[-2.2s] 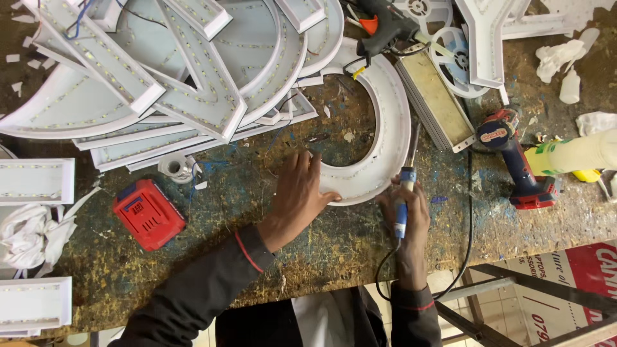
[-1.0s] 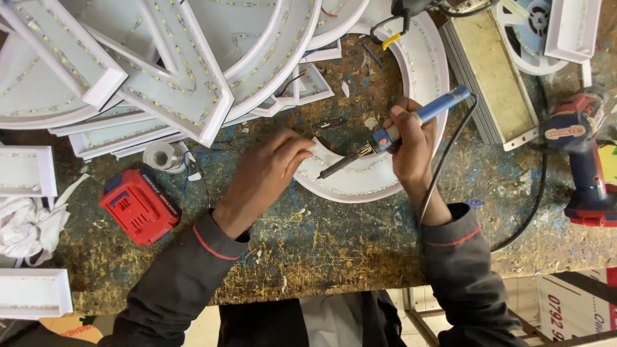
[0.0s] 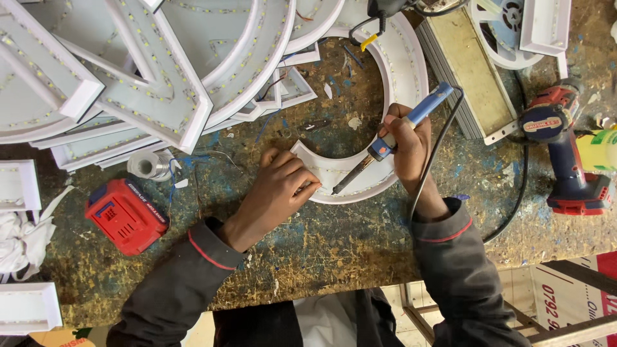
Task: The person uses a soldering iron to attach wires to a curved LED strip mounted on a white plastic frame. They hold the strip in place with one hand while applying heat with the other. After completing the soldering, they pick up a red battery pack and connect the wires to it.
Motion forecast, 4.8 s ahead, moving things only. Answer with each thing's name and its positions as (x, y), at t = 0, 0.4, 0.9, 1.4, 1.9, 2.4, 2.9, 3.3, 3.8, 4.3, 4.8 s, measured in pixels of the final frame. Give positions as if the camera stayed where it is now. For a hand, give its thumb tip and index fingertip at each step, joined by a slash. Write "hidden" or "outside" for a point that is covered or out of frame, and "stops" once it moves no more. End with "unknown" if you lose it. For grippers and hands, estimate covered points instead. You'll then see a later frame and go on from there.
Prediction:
thin solder wire: (235, 165) (235, 168) (235, 171) (234, 171) (235, 164) (239, 166) (240, 167) (240, 168) (241, 168) (240, 168) (219, 155)
left hand: (317, 182)/(312, 184) (281, 156)/(287, 153) (310, 192)/(310, 191) (309, 188)/(311, 184) (312, 183)/(307, 184) (322, 189)/(314, 189) (321, 189)/(315, 191) (320, 188)/(315, 191) (319, 188)/(314, 191) (319, 186)/(314, 190) (292, 169)/(292, 170)
right hand: (383, 119)/(383, 133) (389, 115)/(387, 132) (391, 113)/(394, 129) (399, 112)/(400, 122) (385, 117)/(385, 130) (377, 120)/(376, 135) (378, 120)/(380, 134) (378, 119)/(380, 135) (378, 121)/(379, 134) (378, 121)/(381, 133) (385, 118)/(384, 132)

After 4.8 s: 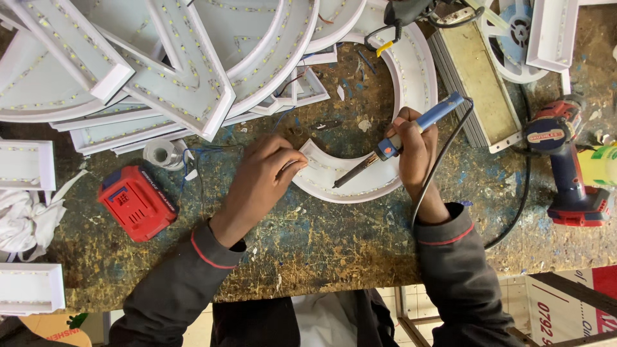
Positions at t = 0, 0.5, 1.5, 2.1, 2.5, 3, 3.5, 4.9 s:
blue-handled soldering iron: (398, 143) (394, 141) (378, 144) (377, 140) (376, 141) (375, 142) (373, 142) (370, 131)
thin solder wire: (234, 147) (237, 147) (236, 153) stops
left hand: (304, 164)/(303, 166) (298, 160)/(299, 160) (300, 170)/(297, 173) (300, 171)/(295, 176) (301, 173)/(295, 177) (298, 173)/(293, 178) stops
right hand: (395, 121)/(393, 135) (395, 118)/(390, 132) (377, 122)/(373, 138) (379, 117)/(377, 131) (379, 119)/(377, 132) (372, 115)/(369, 133) (367, 110)/(369, 135) (368, 99)/(368, 119)

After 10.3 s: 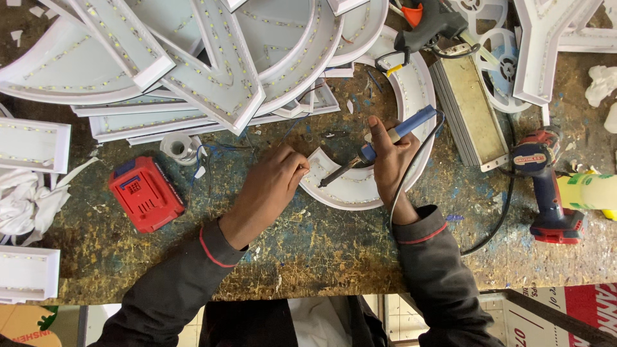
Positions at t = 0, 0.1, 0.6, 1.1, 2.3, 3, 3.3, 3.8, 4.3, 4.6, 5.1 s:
left hand: (305, 168)/(304, 168) (306, 174)/(303, 175) (309, 176)/(304, 180) stops
right hand: (370, 118)/(374, 141) (370, 118)/(374, 141) (372, 114)/(375, 137) (394, 114)/(377, 137) (375, 123)/(375, 136) stops

